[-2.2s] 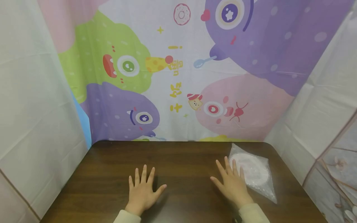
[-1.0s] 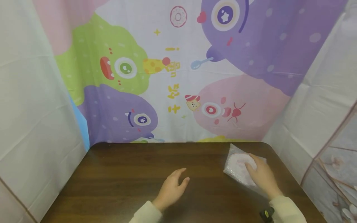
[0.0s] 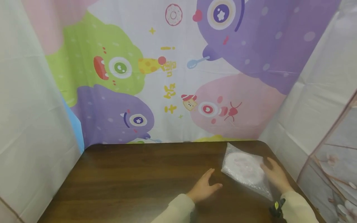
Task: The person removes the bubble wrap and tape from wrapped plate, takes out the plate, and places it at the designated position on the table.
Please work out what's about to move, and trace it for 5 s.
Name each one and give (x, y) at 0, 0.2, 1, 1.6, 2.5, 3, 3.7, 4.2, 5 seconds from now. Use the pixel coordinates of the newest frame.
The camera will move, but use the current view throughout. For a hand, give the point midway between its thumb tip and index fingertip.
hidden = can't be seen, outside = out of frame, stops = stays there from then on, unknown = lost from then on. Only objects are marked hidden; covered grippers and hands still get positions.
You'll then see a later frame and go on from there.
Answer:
white patterned plate: (244, 168) (244, 168) (244, 168) (243, 169) (235, 171) (228, 173) (215, 177) (207, 179) (195, 182)
clear bubble wrap sheet: (245, 170) (245, 170) (245, 170) (244, 170) (236, 172) (228, 174) (217, 177) (208, 180) (196, 183)
left hand: (214, 173) (216, 171) (222, 171) (221, 171) (211, 174) (205, 177) (195, 180) (186, 181) (174, 186)
right hand: (259, 158) (259, 159) (258, 162) (256, 163) (248, 163) (240, 164) (228, 167) (220, 170) (208, 172)

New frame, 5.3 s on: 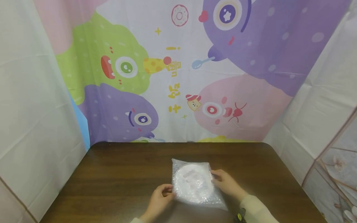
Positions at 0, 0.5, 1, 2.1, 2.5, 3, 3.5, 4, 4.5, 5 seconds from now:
clear bubble wrap sheet: (194, 183) (190, 184) (189, 185) stops
left hand: (174, 187) (169, 189) (168, 185) (169, 178) stops
right hand: (208, 173) (203, 174) (203, 173) (202, 176) (201, 172) (195, 173) (191, 183) (192, 188) (193, 190) (194, 193)

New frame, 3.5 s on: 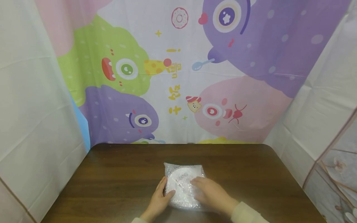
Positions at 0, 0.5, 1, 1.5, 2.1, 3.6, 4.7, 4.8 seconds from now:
right hand: (191, 184) (192, 189) (193, 191) (194, 194) (196, 195) (194, 192) (194, 189) (194, 188)

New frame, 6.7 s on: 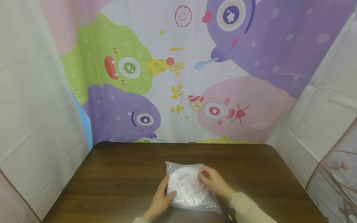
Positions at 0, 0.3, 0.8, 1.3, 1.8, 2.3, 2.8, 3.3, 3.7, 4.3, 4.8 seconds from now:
right hand: (195, 173) (196, 170) (197, 159) (199, 155) (196, 155) (195, 157) (194, 161) (194, 163) (196, 163) (199, 174) (199, 175)

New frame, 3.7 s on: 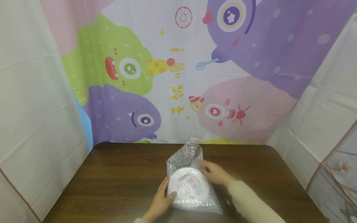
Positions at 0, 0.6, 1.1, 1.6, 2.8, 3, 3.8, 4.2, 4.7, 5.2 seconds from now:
left hand: (172, 181) (172, 181) (171, 181) (173, 184) (167, 187) (169, 188) (177, 195) (176, 192) stops
right hand: (197, 163) (200, 175) (200, 176) (200, 176) (199, 180) stops

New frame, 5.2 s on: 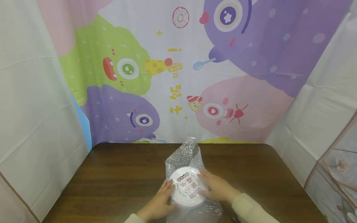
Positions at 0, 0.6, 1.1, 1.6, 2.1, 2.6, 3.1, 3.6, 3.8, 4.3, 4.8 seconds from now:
clear bubble wrap sheet: (189, 185) (189, 185) (190, 184) (191, 184) (194, 183) stops
right hand: (196, 179) (194, 182) (198, 174) (205, 165) (218, 163) (224, 165) (225, 167) (225, 173) (225, 175) (224, 174) (216, 175)

